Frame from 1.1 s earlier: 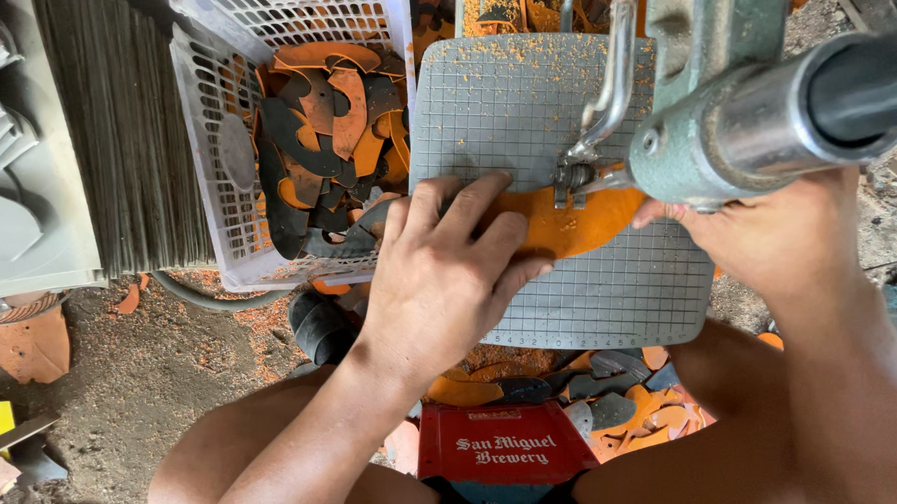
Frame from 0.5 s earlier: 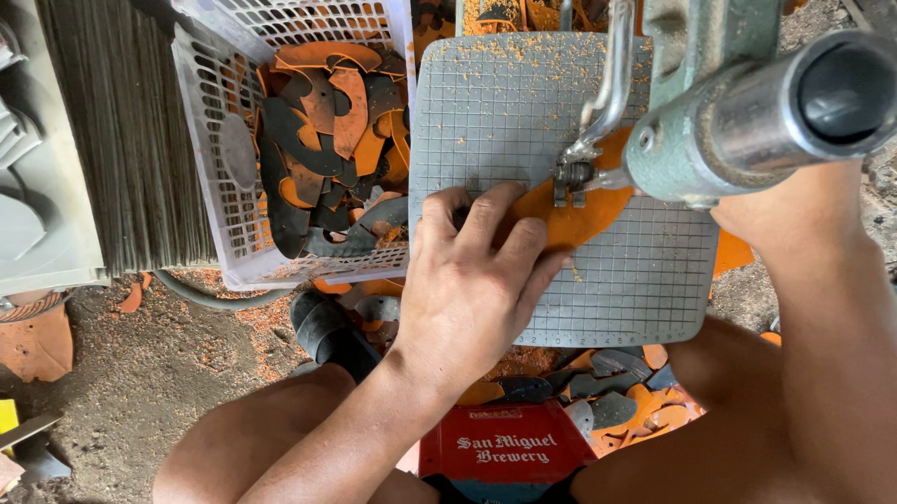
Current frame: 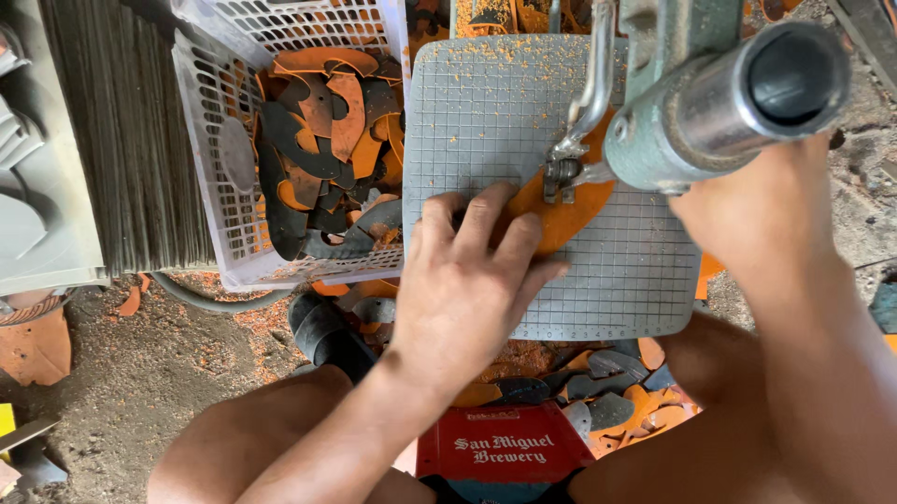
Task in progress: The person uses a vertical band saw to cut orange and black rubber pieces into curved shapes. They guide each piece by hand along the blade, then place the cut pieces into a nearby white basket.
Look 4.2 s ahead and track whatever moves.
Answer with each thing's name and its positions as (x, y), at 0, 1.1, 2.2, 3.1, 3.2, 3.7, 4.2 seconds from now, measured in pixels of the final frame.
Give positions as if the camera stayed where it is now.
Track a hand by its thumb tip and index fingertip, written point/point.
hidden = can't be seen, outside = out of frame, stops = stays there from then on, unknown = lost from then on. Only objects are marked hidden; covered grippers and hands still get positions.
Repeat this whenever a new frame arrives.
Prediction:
orange rubber piece: (568, 200) (560, 182) (547, 167) (542, 161) (536, 158) (528, 154) (520, 151)
left hand: (554, 269)/(530, 226) (541, 295)/(513, 258) (585, 274)/(541, 252) (505, 287)/(516, 211) (494, 281)/(511, 193) (500, 274)/(518, 183) (488, 278)/(526, 175)
right hand: (659, 161)/(672, 144) (590, 221)/(596, 181) (601, 188)/(588, 146) (553, 280)/(585, 238) (558, 269)/(584, 231) (578, 258)/(589, 219) (590, 238)/(593, 209)

